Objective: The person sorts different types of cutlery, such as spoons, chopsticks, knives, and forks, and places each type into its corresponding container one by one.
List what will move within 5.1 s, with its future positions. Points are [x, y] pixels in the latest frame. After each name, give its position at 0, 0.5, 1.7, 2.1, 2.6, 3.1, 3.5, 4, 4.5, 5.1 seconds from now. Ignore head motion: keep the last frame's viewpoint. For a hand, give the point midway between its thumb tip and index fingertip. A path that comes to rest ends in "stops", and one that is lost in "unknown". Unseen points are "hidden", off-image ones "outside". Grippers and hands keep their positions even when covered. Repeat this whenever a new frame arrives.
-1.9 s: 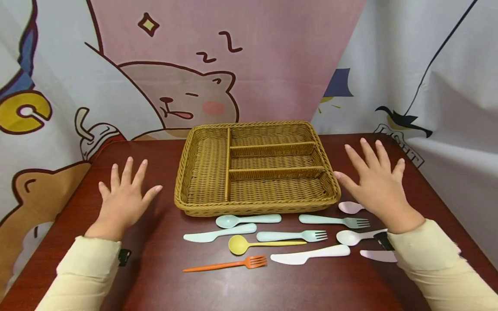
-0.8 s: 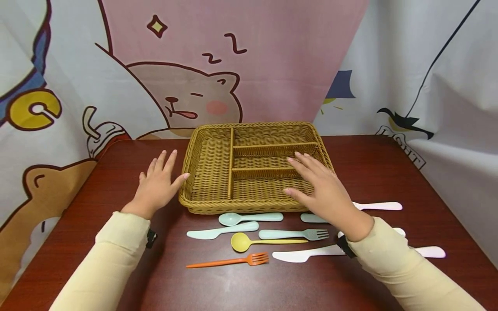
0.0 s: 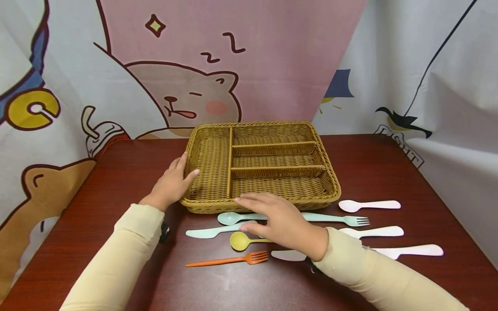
orange plastic fork: [229, 260] [229, 260] [227, 261] [227, 263] [226, 252] [248, 210] [268, 183] [274, 179] [277, 182] [279, 189]
right hand: [243, 215] [229, 237] [237, 262] [240, 263] [242, 250] [264, 212] [281, 187] [286, 181] [289, 182] [289, 190]

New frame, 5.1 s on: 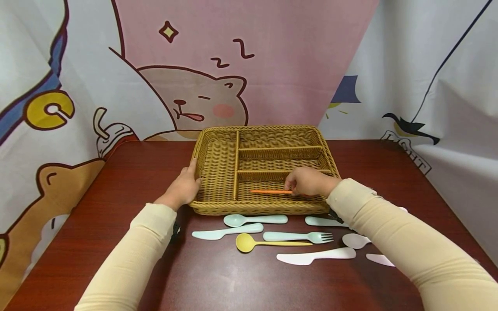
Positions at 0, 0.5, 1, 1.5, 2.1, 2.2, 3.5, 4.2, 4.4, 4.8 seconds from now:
right hand: [295, 193] [294, 192] [290, 171] [294, 176] [298, 198] [298, 204] [302, 234] stops

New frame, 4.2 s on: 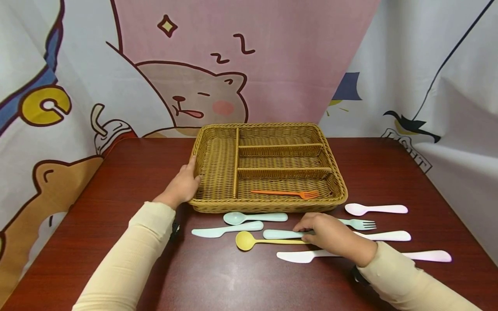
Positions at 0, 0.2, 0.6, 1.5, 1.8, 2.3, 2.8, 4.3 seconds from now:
mint green plastic fork: [298, 234] [298, 234] [297, 233] [298, 210] [300, 198] [296, 184] [292, 180] [287, 187]
right hand: [303, 236] [303, 236] [303, 234] [305, 212] [306, 201] [304, 186] [298, 180] [292, 188]

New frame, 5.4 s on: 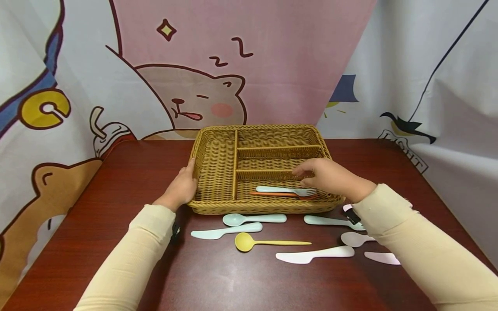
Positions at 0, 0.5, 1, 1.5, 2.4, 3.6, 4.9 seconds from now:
mint green plastic fork: [338, 222] [338, 222] [338, 222] [338, 222] [338, 222] [340, 223] [326, 201]
right hand: [302, 179] [321, 178] [337, 187] [349, 198] [347, 219] [345, 227] [331, 203]

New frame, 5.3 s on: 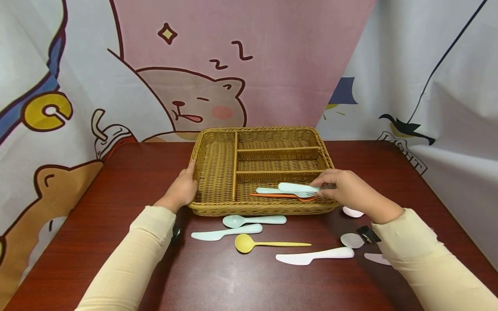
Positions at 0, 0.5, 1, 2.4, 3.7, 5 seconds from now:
mint green plastic fork: [314, 189] [300, 181] [293, 183] [290, 192] stops
right hand: [321, 191] [306, 182] [298, 185] [295, 189] [298, 197] [291, 244]

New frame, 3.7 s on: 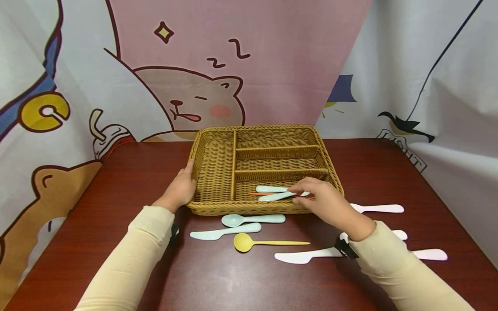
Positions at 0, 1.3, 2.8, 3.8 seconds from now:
yellow plastic spoon: [268, 243] [268, 243] [269, 243] [276, 206]
right hand: [297, 196] [289, 243] [291, 247] [296, 207]

